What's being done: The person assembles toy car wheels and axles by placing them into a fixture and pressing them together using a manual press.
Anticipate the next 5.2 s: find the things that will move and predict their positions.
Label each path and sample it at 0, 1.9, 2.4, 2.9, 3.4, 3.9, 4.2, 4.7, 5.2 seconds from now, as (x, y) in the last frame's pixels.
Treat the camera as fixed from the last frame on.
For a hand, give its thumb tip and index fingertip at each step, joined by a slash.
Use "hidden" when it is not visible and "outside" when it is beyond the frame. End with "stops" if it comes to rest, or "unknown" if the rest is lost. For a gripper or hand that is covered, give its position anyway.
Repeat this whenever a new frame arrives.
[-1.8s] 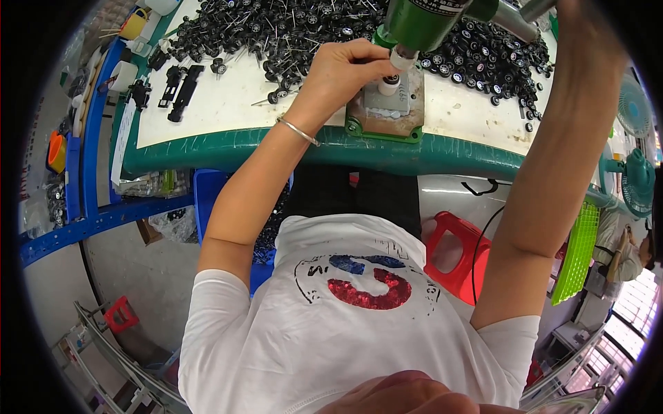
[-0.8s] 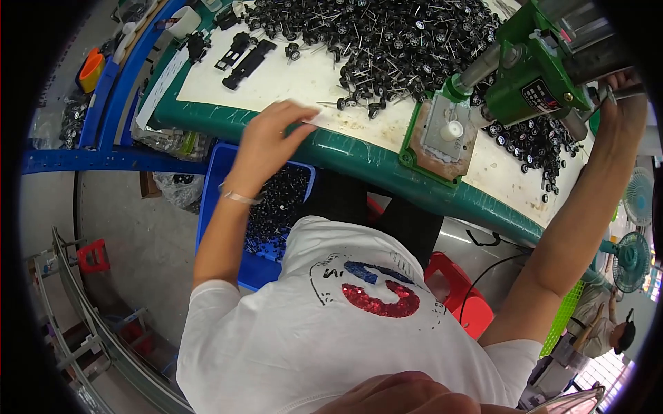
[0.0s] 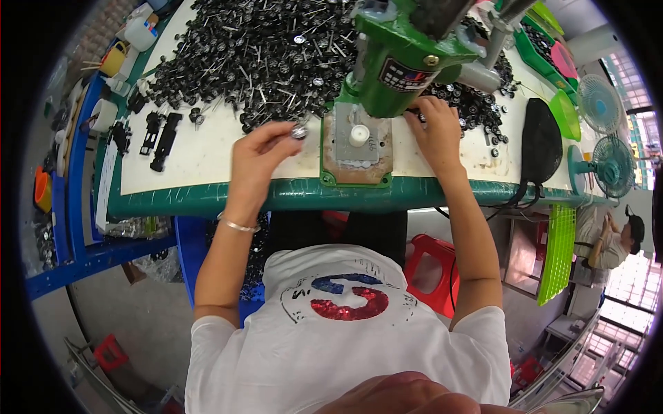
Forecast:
metal press lever: (495, 45) hidden (524, 88) (505, 40) (498, 42) stops
toy axle with black wheel: (298, 132) (389, 122) (360, 124) (366, 110) hidden hidden hidden hidden hidden
toy axle with black wheel: hidden hidden hidden hidden (277, 143) (262, 139) (293, 127) (329, 120) (364, 119)
small black toy wheel: (418, 115) (387, 133) (375, 132) (363, 132) hidden hidden hidden hidden hidden
small black toy wheel: hidden hidden hidden hidden hidden (406, 107) (401, 110) (359, 130) (361, 134)
left hand: (295, 142)/(295, 128) (389, 128)/(390, 123) (362, 129)/(366, 113) (363, 119)/(367, 98) (290, 148)/(282, 138) (279, 138)/(277, 125) (293, 117)/(296, 117) (326, 133)/(331, 113) (359, 134)/(359, 125)

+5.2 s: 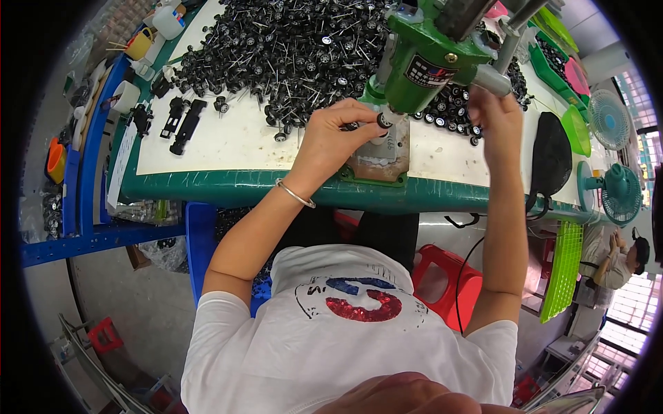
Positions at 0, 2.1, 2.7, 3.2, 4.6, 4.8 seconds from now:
toy axle with black wheel: (384, 119) (316, 116) hidden hidden hidden hidden
toy axle with black wheel: hidden hidden (303, 147) (278, 173) (323, 129) (334, 143)
small black toy wheel: (381, 132) (296, 148) hidden hidden hidden hidden
small black toy wheel: hidden hidden (430, 117) (426, 121) (417, 131) (385, 124)
left hand: (379, 132)/(380, 124) (301, 101)/(312, 95) (321, 147)/(321, 129) (271, 146)/(277, 131) (317, 129)/(319, 119) (332, 155)/(333, 134)
right hand: (481, 85)/(472, 68) outside (429, 124)/(431, 114) (426, 126)/(429, 122) (423, 129)/(417, 124) (395, 120)/(389, 118)

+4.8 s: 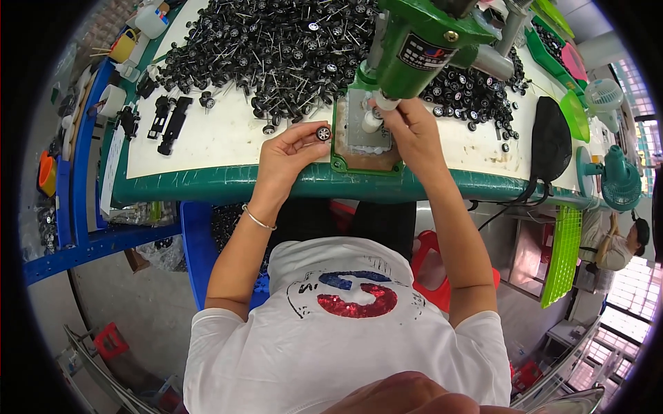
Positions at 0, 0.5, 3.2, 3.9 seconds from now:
toy axle with black wheel: (323, 134) (336, 112) hidden hidden
toy axle with black wheel: hidden hidden (274, 129) (268, 114)
left hand: (322, 147)/(323, 125) (336, 124)/(337, 115) (285, 131)/(282, 122) (290, 114)/(286, 108)
right hand: (388, 108)/(381, 105) (374, 109)/(366, 101) (530, 16)/(511, 9) (408, 100)/(409, 92)

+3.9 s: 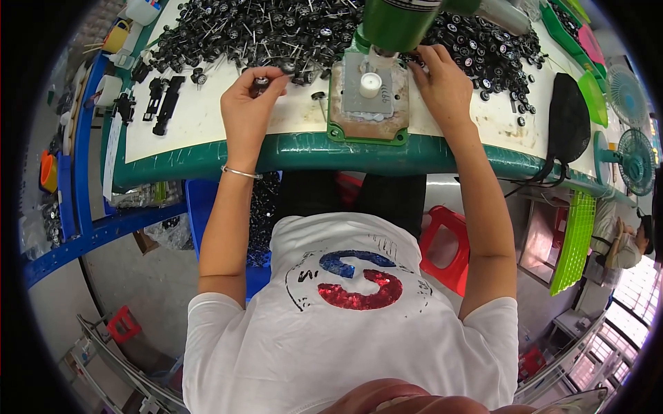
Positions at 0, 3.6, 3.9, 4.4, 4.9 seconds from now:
toy axle with black wheel: (261, 83) (363, 60) hidden hidden hidden
bunch of wheeled axles: hidden hidden (262, 90) (296, 99) (299, 77)
small black toy wheel: (416, 61) (376, 80) hidden hidden hidden
small black toy wheel: hidden hidden hidden (437, 66) (406, 62)
left hand: (285, 81)/(281, 75) (382, 72)/(380, 50) (288, 81)/(285, 84) (313, 100)/(301, 92) (323, 86)/(326, 68)

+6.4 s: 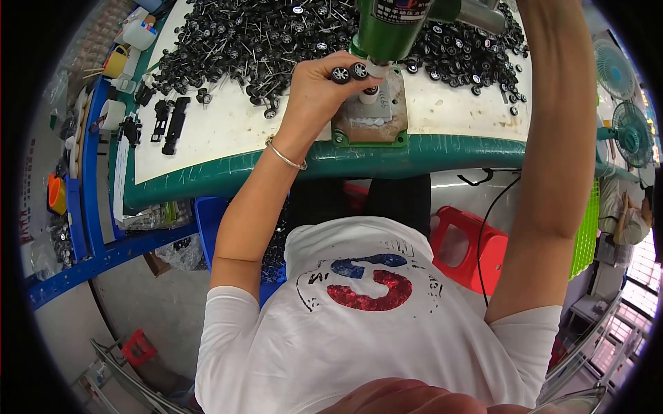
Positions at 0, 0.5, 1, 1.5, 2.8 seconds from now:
metal press lever: outside outside (500, 4) outside outside
bunch of wheeled axles: (349, 73) (342, 78) (344, 83) (350, 76) (288, 96)
left hand: (372, 84)/(372, 71) (368, 86)/(366, 75) (367, 90)/(362, 73) (370, 79)/(369, 61) (306, 84)/(312, 72)

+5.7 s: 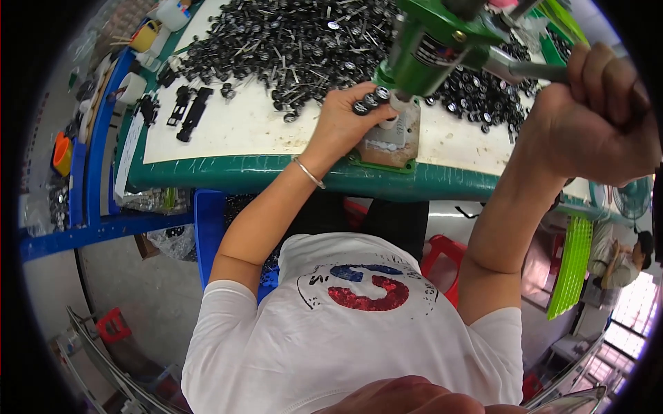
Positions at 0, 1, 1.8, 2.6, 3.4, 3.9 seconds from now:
metal press lever: (541, 71) (520, 27) (519, 41) (519, 41) (523, 32) (532, 53)
bunch of wheeled axles: (371, 100) (296, 94) (299, 97) (338, 97) (364, 91) (364, 95)
small black toy wheel: hidden hidden (455, 106) (390, 113) stops
left hand: (392, 113)/(394, 93) (327, 96)/(319, 93) (328, 101)/(325, 96) (372, 104)/(371, 99) (399, 105)/(395, 99) (396, 110)/(393, 101)

